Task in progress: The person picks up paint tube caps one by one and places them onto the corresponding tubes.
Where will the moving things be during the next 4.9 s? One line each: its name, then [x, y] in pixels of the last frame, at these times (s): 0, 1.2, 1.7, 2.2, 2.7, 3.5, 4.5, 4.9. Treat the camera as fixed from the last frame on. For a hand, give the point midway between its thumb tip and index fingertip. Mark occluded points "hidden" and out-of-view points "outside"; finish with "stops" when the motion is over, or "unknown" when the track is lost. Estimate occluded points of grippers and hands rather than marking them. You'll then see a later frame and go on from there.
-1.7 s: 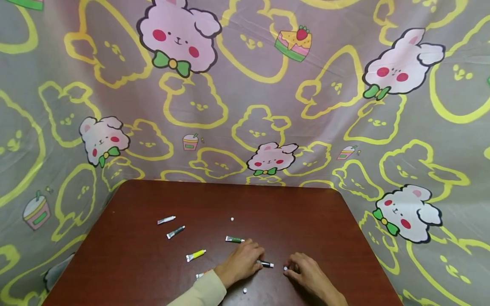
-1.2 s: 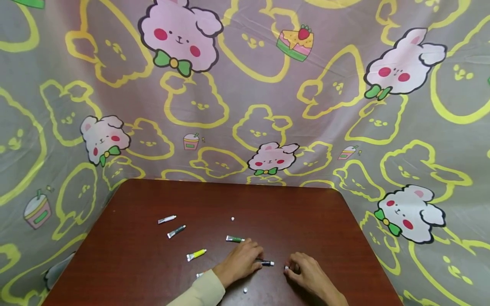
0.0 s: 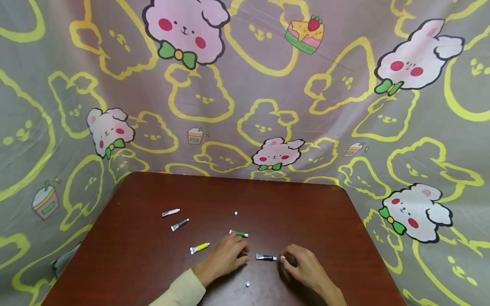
orange paint tube: hidden hidden [215, 263] [212, 265] [213, 266] [219, 268] [231, 261] [233, 260]
small white cap: [283, 258] [272, 256] [270, 255] [262, 254] [256, 259] [249, 268] [242, 266] [242, 263]
left hand: [247, 256] [221, 257] [214, 259] [211, 267] [212, 268] [219, 269] [231, 262] [232, 261]
right hand: [281, 260] [272, 258] [269, 257] [262, 257] [255, 261] [247, 270] [240, 269] [240, 265]

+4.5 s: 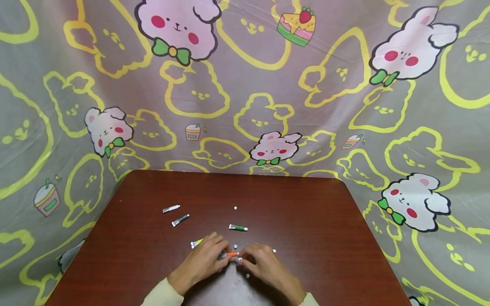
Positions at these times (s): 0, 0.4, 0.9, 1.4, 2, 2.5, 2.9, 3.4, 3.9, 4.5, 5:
small white cap: [240, 259] [240, 256] [243, 252] [243, 252] [242, 250] [242, 249] [241, 249] [243, 248] [242, 247] [243, 249] [244, 250]
right hand: [238, 262] [239, 258] [242, 254] stops

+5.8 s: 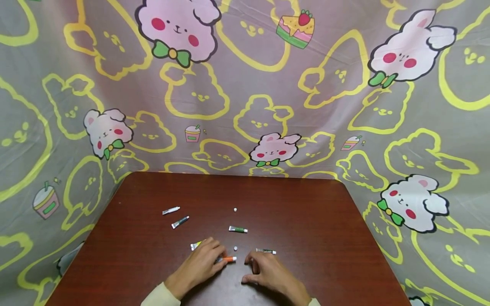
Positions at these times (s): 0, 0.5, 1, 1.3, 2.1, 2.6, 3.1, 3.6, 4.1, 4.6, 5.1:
yellow paint tube: [197, 245] [197, 245] [197, 245] [197, 245] [201, 243] [203, 241] [206, 239] [218, 230] [226, 220] [235, 216] [236, 216]
small white cap: [248, 276] [248, 275] [248, 274] [247, 271] [248, 251] [248, 239] [249, 230] [246, 228] [245, 226] [242, 225] [239, 224]
left hand: [226, 260] [225, 262] [223, 263] [223, 264] [212, 248] [203, 244] [204, 240] [216, 232] [224, 223] [233, 216] [235, 217]
right hand: [243, 273] [244, 276] [245, 277] [245, 275] [249, 255] [247, 242] [246, 232] [243, 232] [243, 229] [240, 227] [237, 226]

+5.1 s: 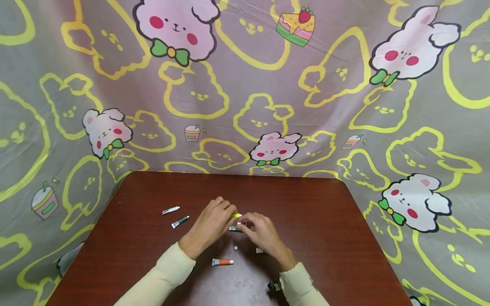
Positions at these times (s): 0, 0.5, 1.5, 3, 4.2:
yellow paint tube: [236, 216] [235, 220] [236, 219] [238, 220] [226, 226]
left hand: [235, 217] [234, 221] [235, 222] [237, 222] [221, 228]

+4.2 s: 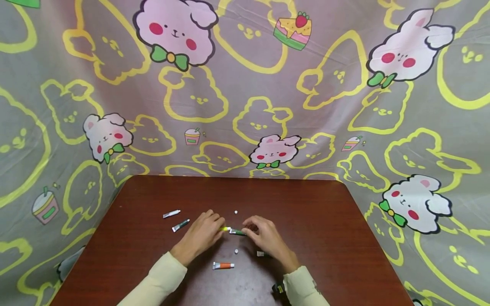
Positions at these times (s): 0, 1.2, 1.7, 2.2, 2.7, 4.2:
yellow paint tube: [226, 229] [210, 234] [208, 234] stops
dark teal paint tube: [181, 225] [181, 225] [181, 225] hidden hidden [195, 220]
small white cap: [231, 229] [216, 233] stops
small white cap: [237, 251] [237, 251] [237, 251] [235, 249] [236, 244] [239, 230]
left hand: [222, 231] [208, 235] [207, 235] [197, 229] [188, 226] [193, 222]
right hand: [242, 229] [236, 247] [233, 253] [234, 252] [235, 246] [237, 232]

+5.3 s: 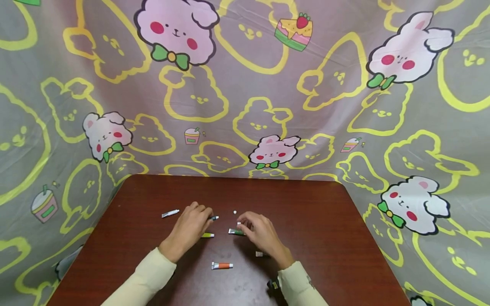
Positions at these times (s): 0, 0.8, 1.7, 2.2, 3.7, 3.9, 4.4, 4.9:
dark teal paint tube: [213, 218] [224, 218] [227, 220] [229, 218] [233, 215] stops
left hand: [210, 220] [222, 219] [225, 221] [228, 220] [233, 216] stops
right hand: [237, 226] [237, 220] [233, 222] [235, 218] [238, 216] stops

